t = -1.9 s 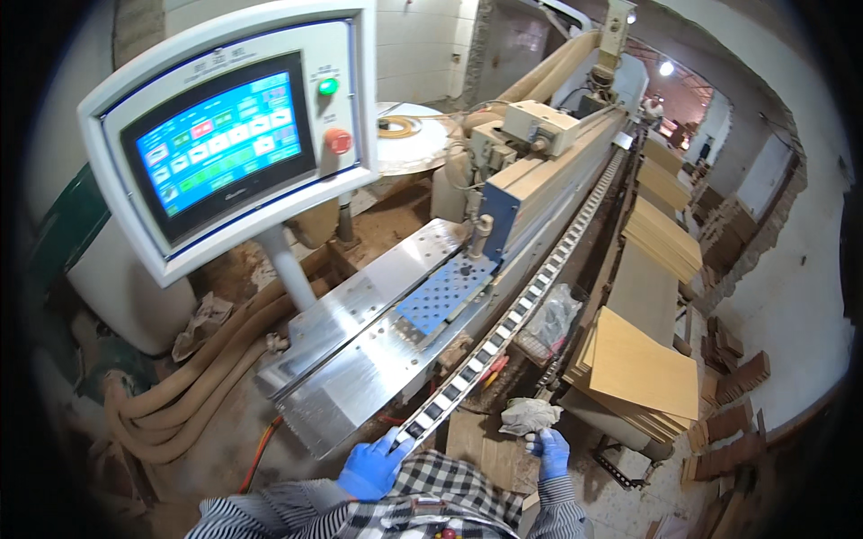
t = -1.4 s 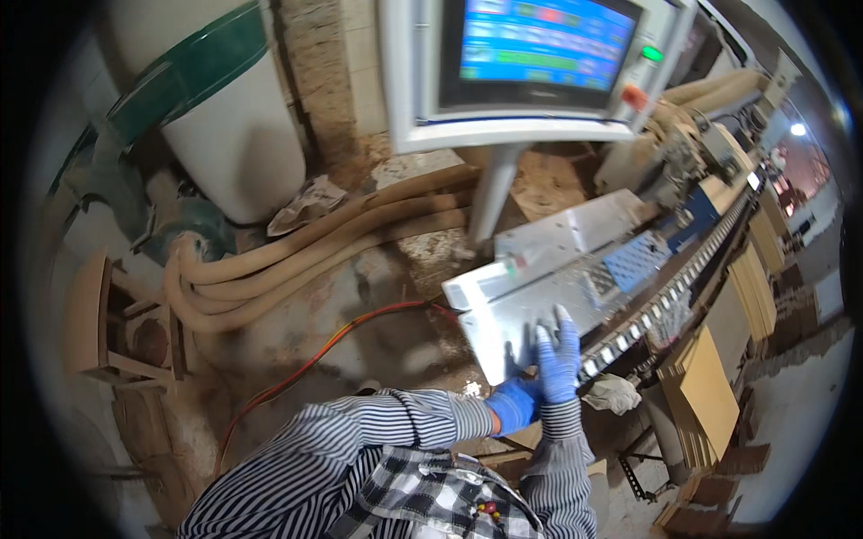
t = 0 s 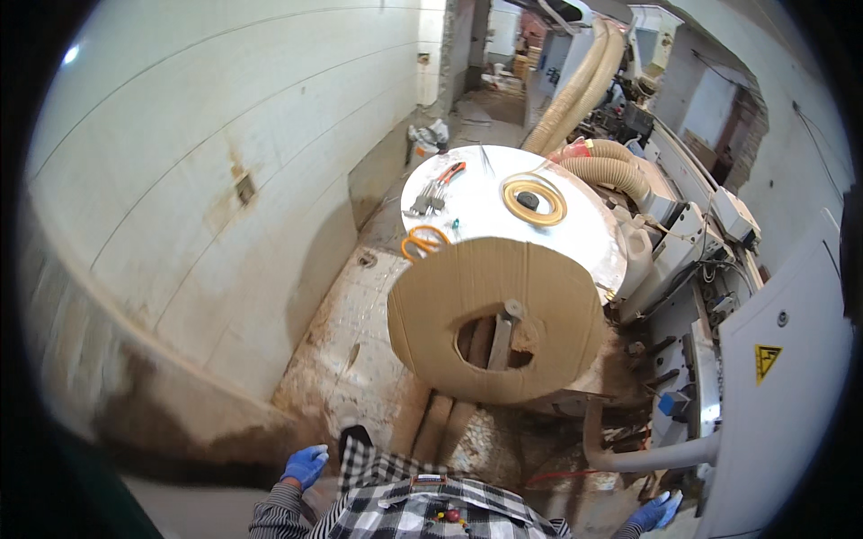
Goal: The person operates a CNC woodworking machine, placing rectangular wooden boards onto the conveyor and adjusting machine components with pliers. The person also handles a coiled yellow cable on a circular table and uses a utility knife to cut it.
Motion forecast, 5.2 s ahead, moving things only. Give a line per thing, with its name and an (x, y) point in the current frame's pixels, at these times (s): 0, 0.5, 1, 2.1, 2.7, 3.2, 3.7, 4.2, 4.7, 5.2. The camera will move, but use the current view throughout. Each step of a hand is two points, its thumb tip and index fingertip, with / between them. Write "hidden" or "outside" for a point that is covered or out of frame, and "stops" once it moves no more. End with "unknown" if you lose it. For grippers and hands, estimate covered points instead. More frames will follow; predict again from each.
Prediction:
coiled yellow edge-banding strip: (534, 201) (534, 201) (534, 201) (539, 235) (535, 230) (537, 228) (538, 246) stops
long thin metal tweezers: (487, 162) (487, 162) (487, 160) (454, 191) stops
left hand: (326, 456)/(325, 449) (315, 231)/(321, 226) (372, 172)/(380, 171) (529, 183)/(537, 187) (489, 159)/(497, 164) (508, 184)/(517, 190) (541, 202)/(556, 205) (541, 188)/(557, 190) (526, 188)/(547, 188) (535, 192)/(553, 192)
right hand: (671, 495)/(681, 494) (564, 243)/(568, 232) (488, 175)/(497, 171) (544, 195)/(547, 197) (580, 218)/(584, 222) (496, 206)/(500, 207) (509, 222)/(519, 226) (555, 226)/(559, 231) (535, 243)/(542, 244) (538, 244)/(546, 247)

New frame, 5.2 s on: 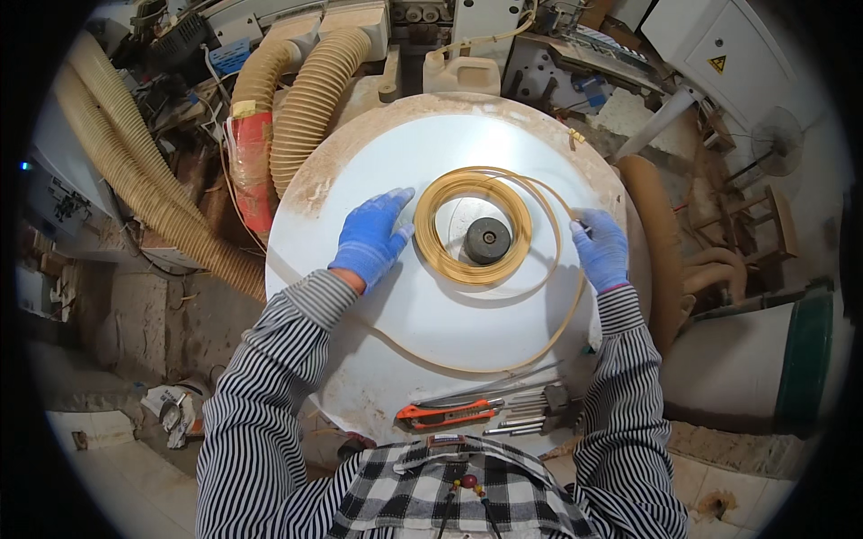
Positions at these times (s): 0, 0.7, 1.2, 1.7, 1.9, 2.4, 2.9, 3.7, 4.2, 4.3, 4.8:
coiled yellow edge-banding strip: (472, 226) (479, 224) (470, 227) (468, 219) (462, 217) (450, 215) stops
left hand: (410, 229)/(406, 193) (410, 255)/(420, 229) (352, 335)/(359, 311) (231, 395)/(223, 377) (205, 409)/(199, 396) (150, 320)/(149, 309) (137, 298)/(139, 294) (129, 266)/(133, 266) (132, 256)/(137, 256) (132, 257)/(136, 256) (135, 263)/(139, 263)
right hand: (574, 226)/(573, 215) (529, 165)/(530, 161) (461, 321)/(451, 295) (441, 292)/(444, 265) (419, 262)/(444, 272) (143, 218)/(146, 209) (142, 148)/(145, 141) (212, 96)/(217, 93) stops

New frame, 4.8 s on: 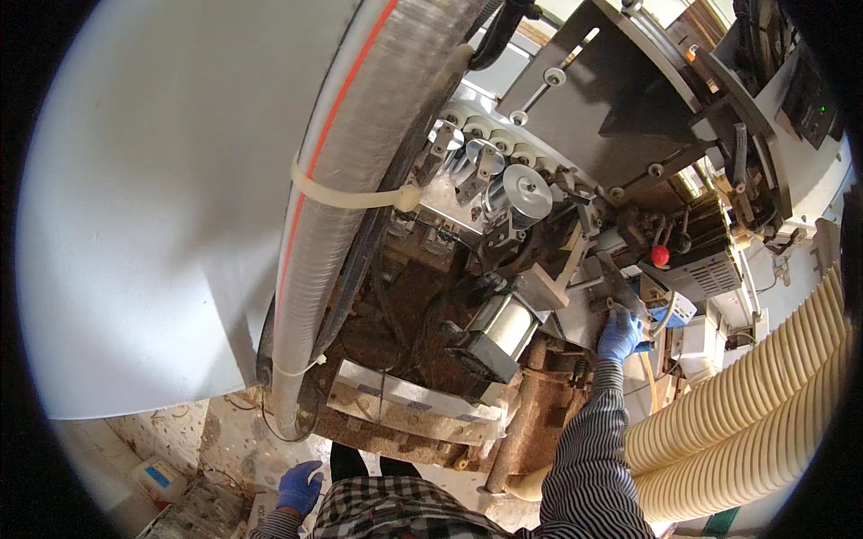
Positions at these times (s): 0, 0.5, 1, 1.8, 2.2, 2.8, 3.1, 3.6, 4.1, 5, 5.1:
orange and black utility knife: (663, 536) (663, 536) (663, 536) (670, 533) outside (544, 451) (533, 362) (494, 252) (491, 233) hidden hidden
left hand: (322, 476)/(320, 466) (343, 468)/(342, 458) (398, 479)/(393, 467) (420, 527)/(411, 516) outside/(508, 536) (537, 454)/(541, 431) (529, 364)/(529, 344) (496, 221)/(481, 203) (499, 225)/(481, 214) stops
right hand: (612, 312)/(616, 306) (500, 460)/(503, 449) outside (663, 537)/(661, 534) outside/(613, 532) (551, 473)/(531, 468) (530, 389)/(506, 401) (485, 290)/(513, 271) (497, 265)/(505, 260) (488, 267)/(500, 254) (489, 267)/(501, 255)

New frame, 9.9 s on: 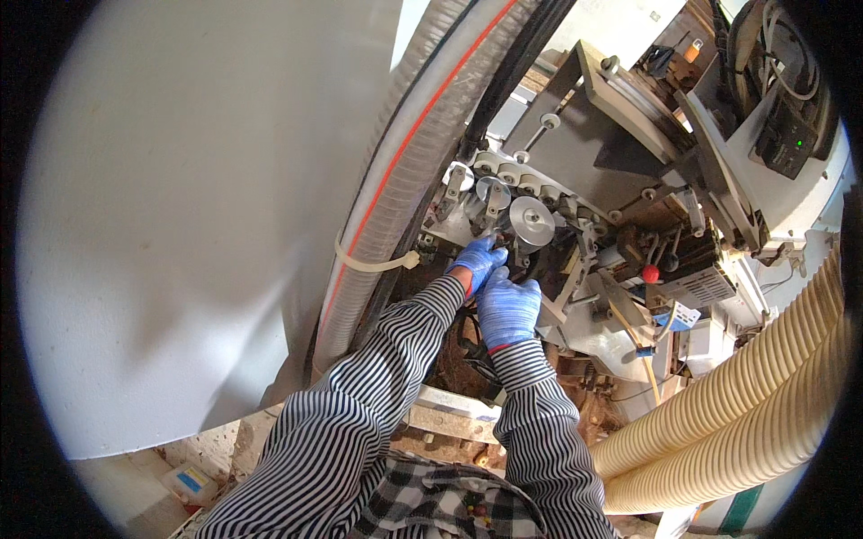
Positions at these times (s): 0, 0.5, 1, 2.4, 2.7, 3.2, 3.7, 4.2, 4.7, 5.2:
orange and black utility knife: hidden hidden hidden (567, 373) (564, 395) (558, 408) (565, 401) (574, 405) (587, 405) (609, 366)
left hand: (507, 251)/(496, 235) (507, 251)/(497, 234) (508, 250)/(498, 234) (488, 296)/(505, 288) (485, 250)/(484, 238) (483, 246)/(482, 244) (491, 239)/(487, 237) (493, 239)/(492, 237) (493, 242)/(488, 236) (496, 241)/(495, 241)
right hand: (494, 292)/(505, 274) (495, 292)/(505, 272) (494, 293)/(505, 272) (587, 397)/(583, 387) (586, 419)/(579, 409) (577, 431)/(571, 421) (582, 427)/(573, 419) (586, 433)/(580, 405) (595, 429)/(591, 403) (621, 387)/(597, 365)

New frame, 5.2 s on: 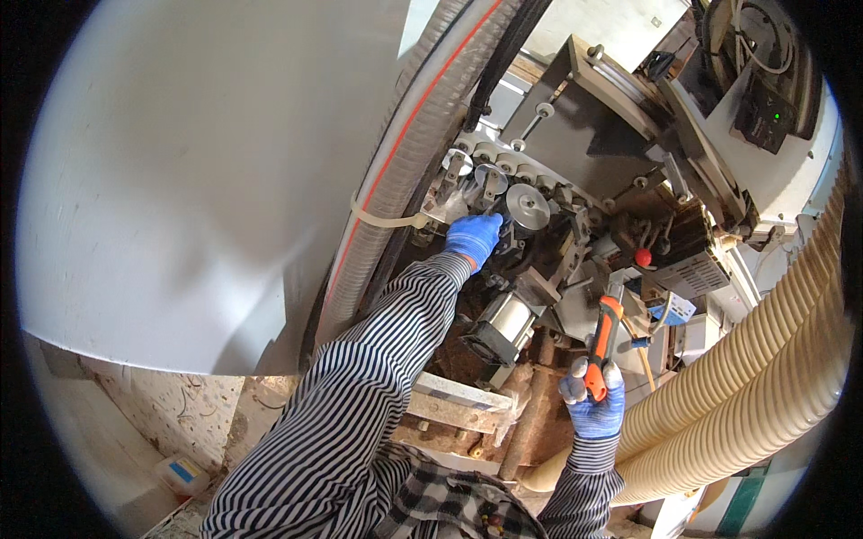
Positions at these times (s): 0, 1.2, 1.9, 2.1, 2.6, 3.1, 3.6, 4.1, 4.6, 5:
orange and black utility knife: (603, 345) (594, 313) (586, 278) (579, 267) (550, 246) (538, 243) stops
right hand: (615, 366)/(592, 345) (611, 316)/(597, 291) (585, 296)/(591, 267) (585, 282)/(588, 255) (556, 257)/(562, 247) (540, 253)/(551, 242) stops

